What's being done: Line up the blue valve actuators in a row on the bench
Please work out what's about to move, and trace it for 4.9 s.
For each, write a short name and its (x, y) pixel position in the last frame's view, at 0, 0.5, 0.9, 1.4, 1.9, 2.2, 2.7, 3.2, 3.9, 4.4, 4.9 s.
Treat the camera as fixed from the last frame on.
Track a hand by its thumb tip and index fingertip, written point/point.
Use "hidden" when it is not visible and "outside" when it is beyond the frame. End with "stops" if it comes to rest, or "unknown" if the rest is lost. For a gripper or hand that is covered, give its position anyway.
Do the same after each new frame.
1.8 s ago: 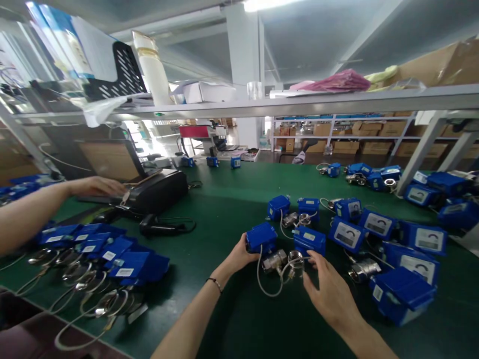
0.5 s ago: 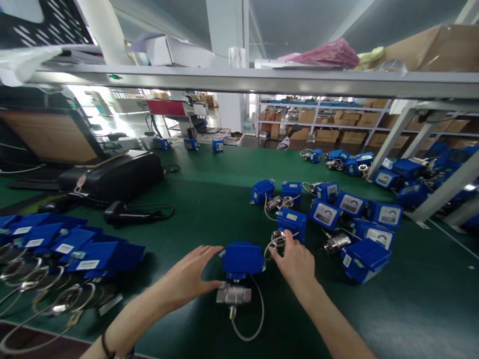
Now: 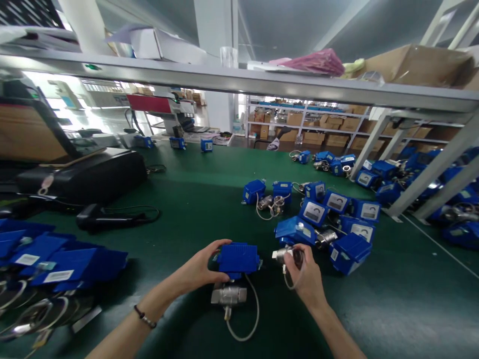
blue valve actuator: (238, 266) (238, 269) (239, 268) (232, 273) (230, 272) (231, 272) (227, 286) (226, 283) (226, 278) (225, 270) (224, 264)
blue valve actuator: (293, 237) (289, 269) (297, 287) (290, 279) (272, 272) (270, 271) (275, 290) (283, 326) (263, 280) (256, 269) (257, 274)
left hand: (225, 276)/(229, 241) (234, 276)/(231, 243) (254, 272)/(244, 241) (232, 298)/(227, 298) (208, 261)/(221, 285) (214, 242)/(220, 272) (212, 281)/(213, 276) unknown
right hand: (288, 252)/(291, 249) (316, 286)/(308, 281) outside (297, 323)/(300, 302) (279, 289)/(281, 292) (288, 242)/(278, 270) (285, 279)/(287, 256) (293, 321)/(282, 285) (265, 298)/(263, 256) (269, 293)/(273, 245) (341, 257)/(365, 232)

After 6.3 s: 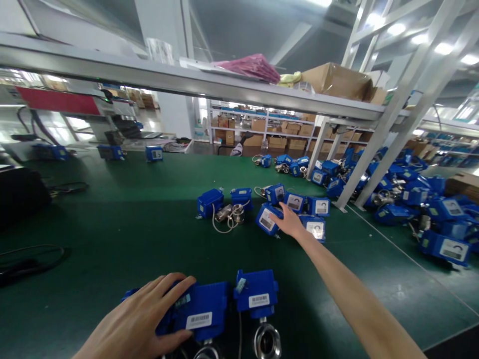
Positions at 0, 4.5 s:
left hand: (184, 326)/(193, 280) (216, 205)/(214, 191)
right hand: (270, 218)/(278, 207) (220, 203)/(233, 196)

